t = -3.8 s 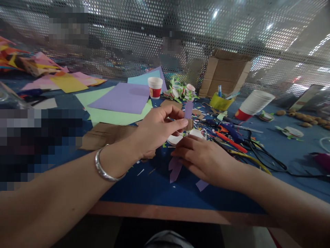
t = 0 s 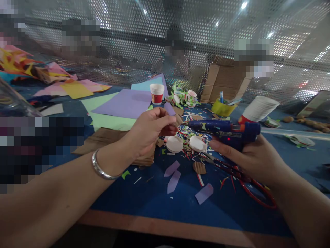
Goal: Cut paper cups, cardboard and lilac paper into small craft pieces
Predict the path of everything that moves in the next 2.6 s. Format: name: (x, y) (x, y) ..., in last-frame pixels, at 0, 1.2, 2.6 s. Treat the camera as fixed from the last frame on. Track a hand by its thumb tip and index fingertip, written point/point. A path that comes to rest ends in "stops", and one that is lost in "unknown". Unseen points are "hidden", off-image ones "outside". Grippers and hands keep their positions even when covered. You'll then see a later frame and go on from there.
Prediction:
right hand: (210, 142)/(207, 141) (209, 146)/(201, 135) (209, 144)/(200, 134)

